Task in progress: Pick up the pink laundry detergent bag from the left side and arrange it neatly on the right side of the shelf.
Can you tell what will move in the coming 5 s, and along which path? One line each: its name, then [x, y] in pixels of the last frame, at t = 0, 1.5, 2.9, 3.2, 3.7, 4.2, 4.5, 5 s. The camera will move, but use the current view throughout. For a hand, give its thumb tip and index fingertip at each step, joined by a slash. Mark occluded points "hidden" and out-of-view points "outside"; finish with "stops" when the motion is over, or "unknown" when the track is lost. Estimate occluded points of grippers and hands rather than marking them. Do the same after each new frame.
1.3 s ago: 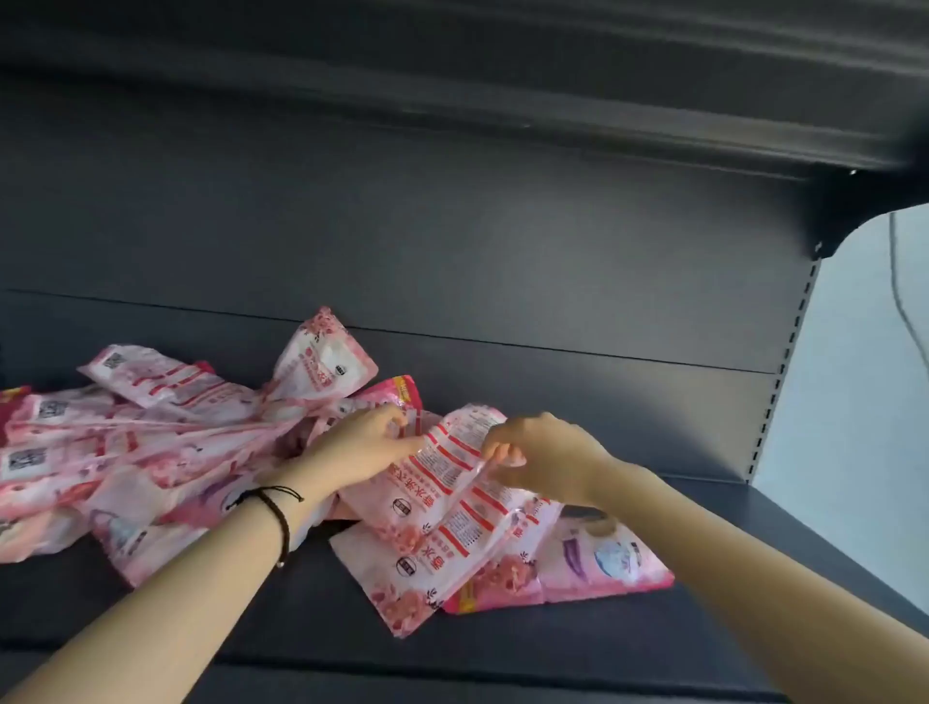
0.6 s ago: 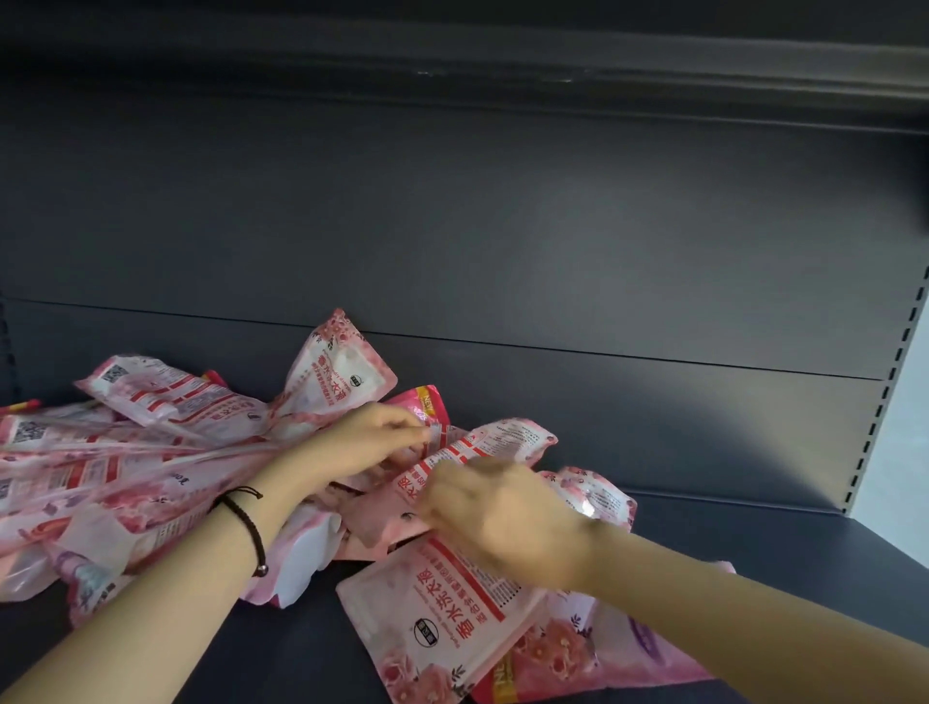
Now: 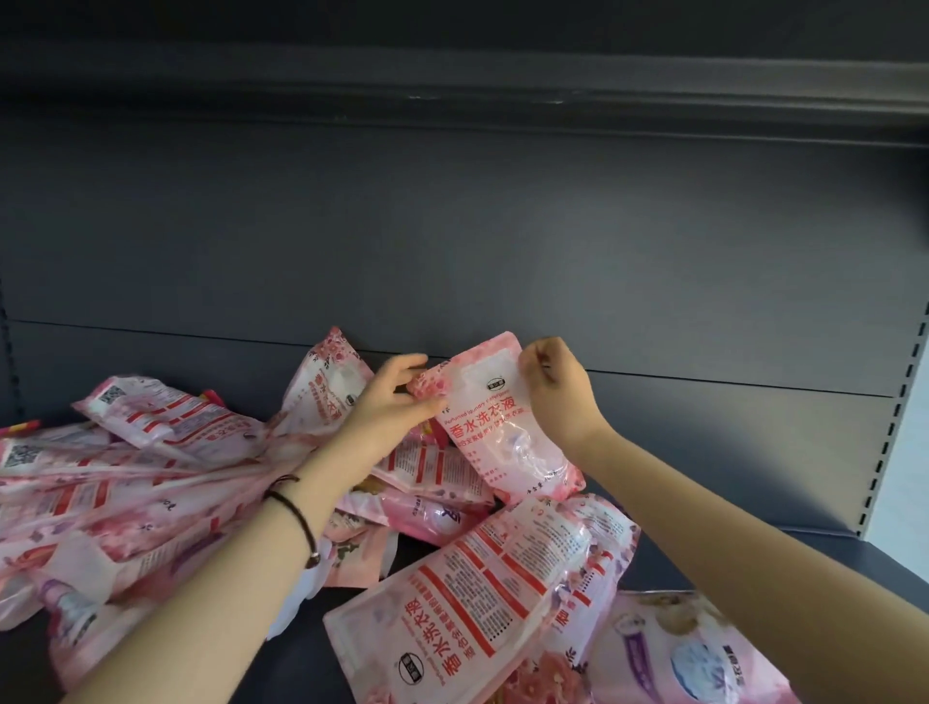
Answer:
light pink floral detergent pouch: [501, 421] [766, 466] [771, 459] stops
light pink floral detergent pouch: [457, 610] [457, 610] [457, 610] [444, 588] [496, 466] [513, 438] [565, 415] [754, 460]
left hand: [449, 399]/[432, 355] [732, 407]/[727, 393] [445, 562]/[443, 551] [409, 556]/[411, 551] [445, 484]/[439, 442] [473, 401]/[477, 400] [542, 341]/[550, 343] [734, 379]/[727, 403]
right hand: [529, 351]/[523, 362] [822, 414]/[812, 414] outside/[431, 688] [430, 685]/[453, 693] [543, 392]/[539, 405] [575, 399]/[566, 405] [641, 370]/[632, 374] [843, 419]/[835, 422]

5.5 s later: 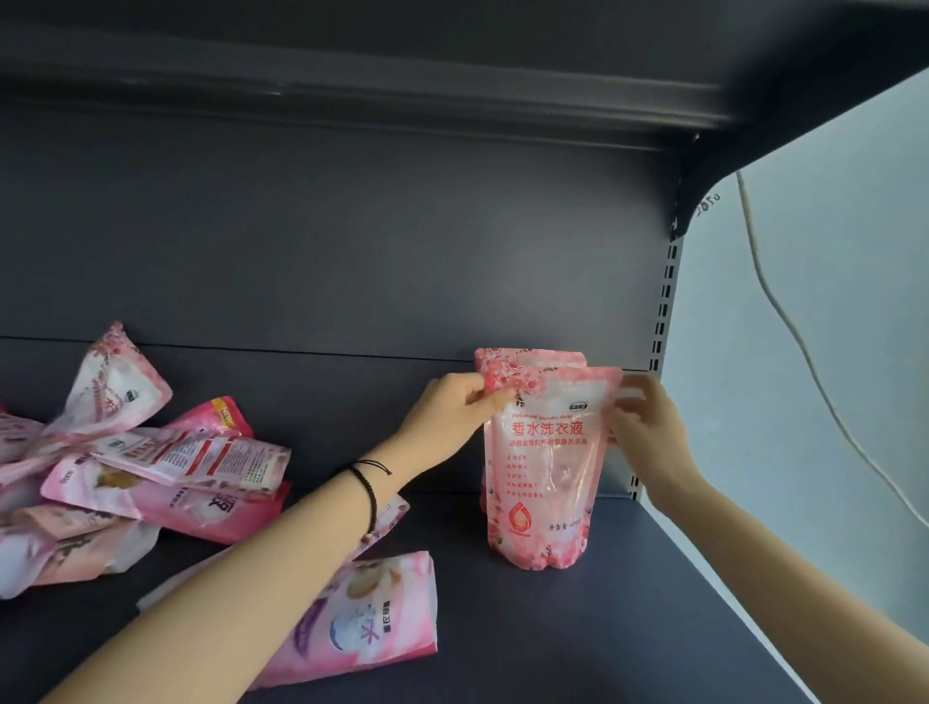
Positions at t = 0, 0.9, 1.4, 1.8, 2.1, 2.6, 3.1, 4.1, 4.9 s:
light pink floral detergent pouch: [370, 530] [370, 530] [350, 539] [360, 519] [353, 460] [390, 452] [428, 406] [559, 487] [567, 476]
left hand: [515, 388]/[496, 409] [147, 607]/[182, 561] [139, 647]/[191, 590] [159, 584]/[165, 584] [186, 483]/[179, 464] [254, 417]/[271, 413] [325, 384]/[330, 397] [483, 463]/[485, 463] [207, 577]/[183, 567]
right hand: [610, 410]/[607, 389] [192, 656]/[205, 590] [173, 673]/[198, 638] [210, 554]/[248, 569] [278, 390]/[284, 399] [353, 425]/[349, 418] [438, 368]/[428, 359] [632, 417]/[627, 385] [243, 586]/[272, 550]

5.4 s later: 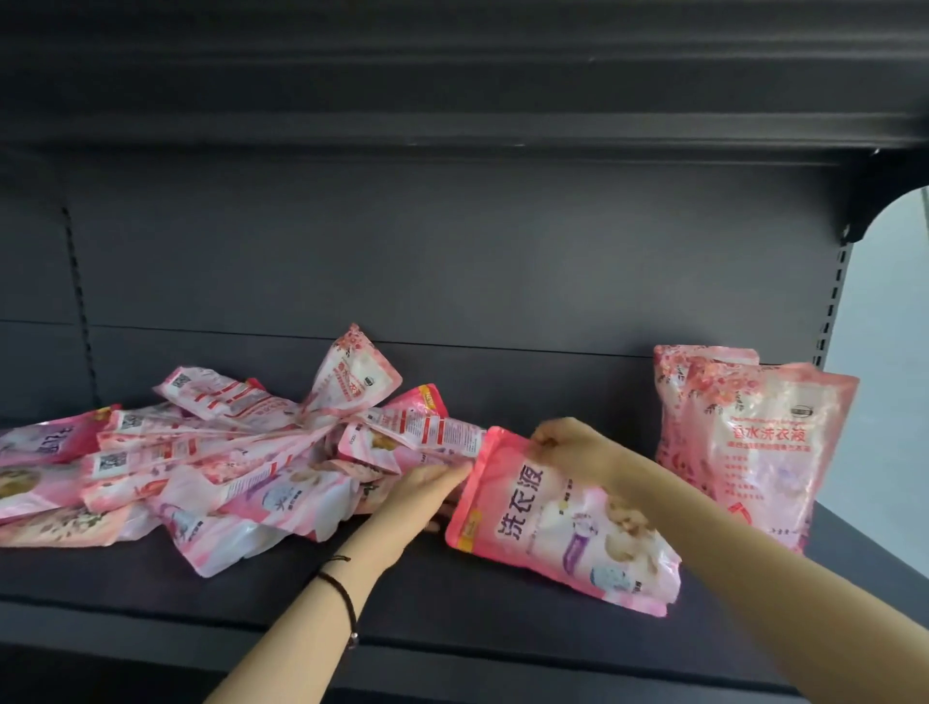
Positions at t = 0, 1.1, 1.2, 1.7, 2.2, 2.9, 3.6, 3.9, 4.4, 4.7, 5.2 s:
hot pink baby-print detergent pouch: [562, 523] [751, 483] [780, 489] [812, 497] stops
light pink floral detergent pouch: [424, 431] [424, 431] [424, 431] [424, 431] [424, 431] [385, 430] [506, 407] [514, 405] [539, 407] [535, 398] [535, 398]
left hand: [471, 460]/[474, 479] [703, 409]/[720, 427] [736, 416]/[749, 436] [738, 426]/[736, 438] [478, 457]/[455, 448] [367, 418]/[369, 400] [460, 375]/[452, 363] [476, 384]/[477, 383] [496, 386]/[497, 386] [451, 415]/[451, 416] [393, 442]/[396, 423]
right hand: [523, 448]/[532, 462] [800, 434]/[782, 446] [834, 442]/[808, 457] [915, 373]/[903, 359] [552, 444]/[542, 428] [371, 428]/[390, 422] [530, 373]/[521, 383] [552, 389]/[539, 393] [579, 385]/[575, 378] [568, 339]/[562, 325] [446, 445]/[450, 426]

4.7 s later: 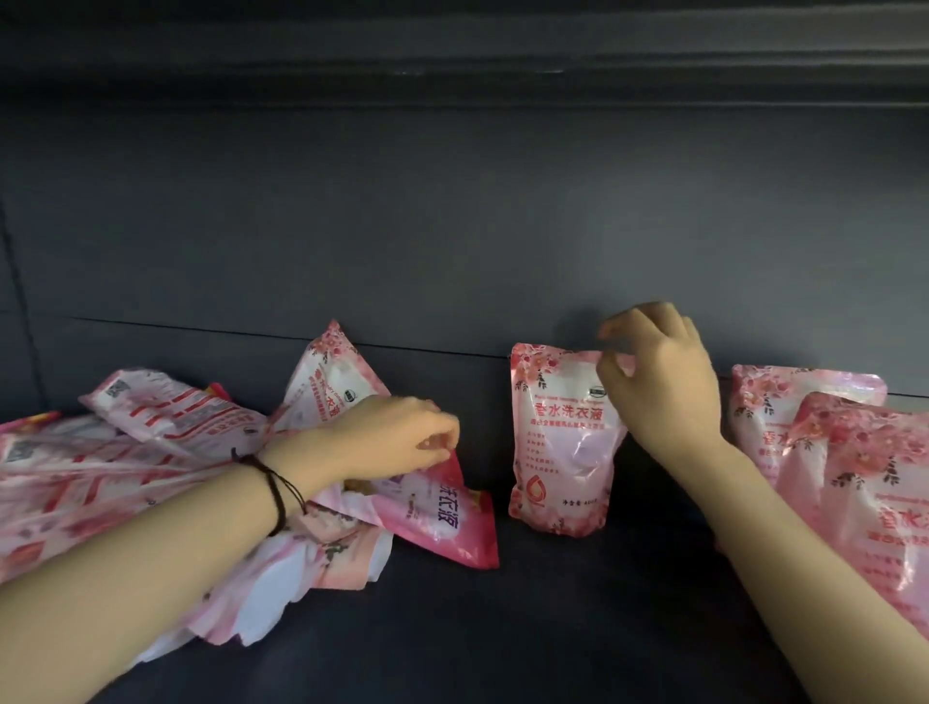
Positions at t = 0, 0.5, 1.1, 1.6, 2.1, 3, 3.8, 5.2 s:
hot pink baby-print detergent pouch: [421, 515] [421, 515] [410, 505] [471, 598] [483, 632] [521, 502] [579, 471] [562, 396]
left hand: [450, 451]/[450, 451] [367, 492]/[375, 461] [383, 440]/[390, 439] [469, 542]/[459, 543] [526, 588]/[486, 589] [515, 465]/[499, 447] [563, 516]/[528, 427] [296, 360]/[298, 343]
right hand: [615, 355]/[606, 335] [438, 500]/[446, 470] [432, 501]/[433, 508] [515, 585]/[510, 587] [537, 598]/[564, 555] [567, 500]/[561, 504] [607, 482]/[623, 469] [363, 376]/[375, 387]

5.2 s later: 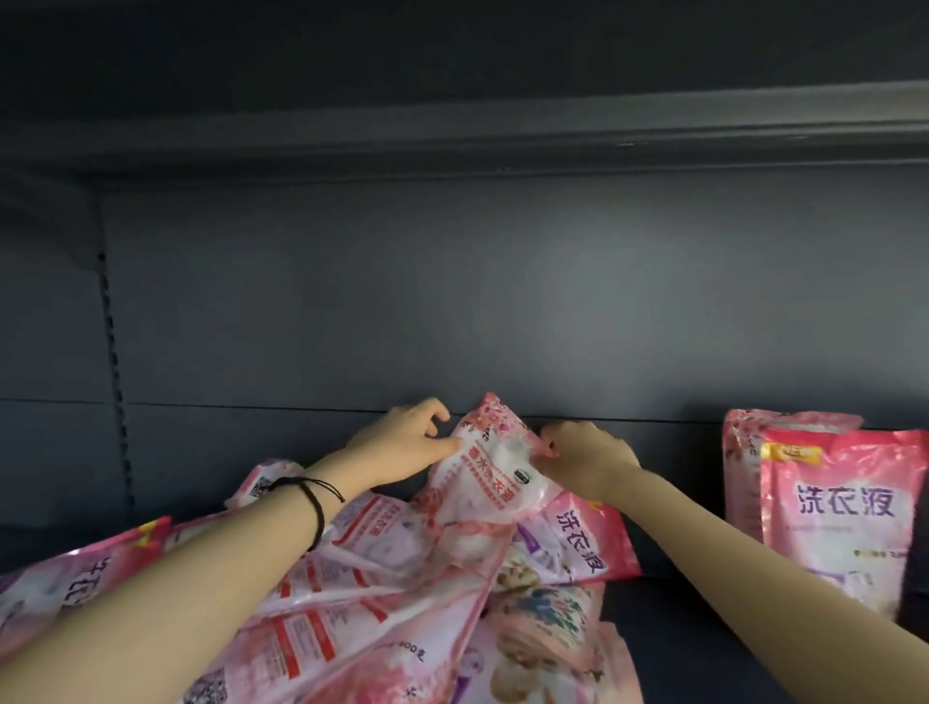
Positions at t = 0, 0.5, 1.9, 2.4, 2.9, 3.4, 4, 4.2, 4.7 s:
light pink floral detergent pouch: [486, 467] [465, 446] [917, 583] outside outside stops
hot pink baby-print detergent pouch: [563, 541] [563, 541] [563, 541] [563, 541] [563, 541] [565, 542] [593, 529] [586, 506] [576, 445]
left hand: [464, 439]/[449, 418] [437, 411]/[431, 409] [884, 494]/[859, 489] [873, 531]/[848, 511] [579, 529]/[559, 497] [551, 513]/[543, 478] [577, 515]/[561, 502] [570, 496]/[558, 486] [558, 419]/[555, 414]
right hand: [536, 453]/[550, 464] [493, 402]/[495, 411] outside outside [683, 550]/[671, 527] [609, 474]/[604, 460] [615, 460]/[610, 454] [593, 433]/[609, 423] [596, 439]/[610, 426]

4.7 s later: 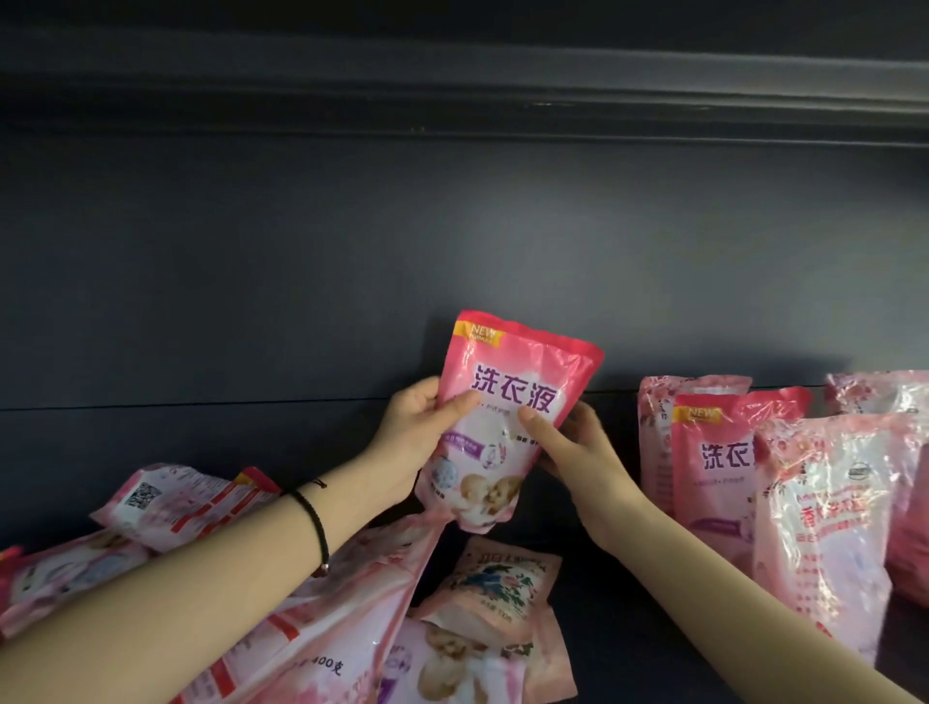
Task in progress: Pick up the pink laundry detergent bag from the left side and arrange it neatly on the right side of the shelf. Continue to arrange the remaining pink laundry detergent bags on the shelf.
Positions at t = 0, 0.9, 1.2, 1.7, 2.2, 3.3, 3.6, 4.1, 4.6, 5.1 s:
hot pink baby-print detergent pouch: [501, 421] [770, 490] [901, 592] outside outside stops
small peach illustrated detergent sachet: [493, 588] [493, 588] [493, 588] [493, 588] [493, 588] [516, 555] [529, 472] [546, 433] [614, 538] outside
left hand: [482, 396]/[479, 391] [730, 431]/[716, 415] [868, 524]/[851, 495] [928, 575]/[889, 521] [665, 585]/[629, 567] [482, 497]/[444, 486] [497, 432]/[497, 445] [503, 377]/[511, 372] [561, 466]/[571, 458] outside/[768, 665]
right hand: [520, 414]/[533, 400] [804, 452]/[762, 433] outside/[872, 516] outside outside/[906, 498] [547, 501]/[530, 512] [569, 443]/[563, 448] [597, 401]/[579, 398] [659, 468]/[632, 472] [893, 688]/[852, 674]

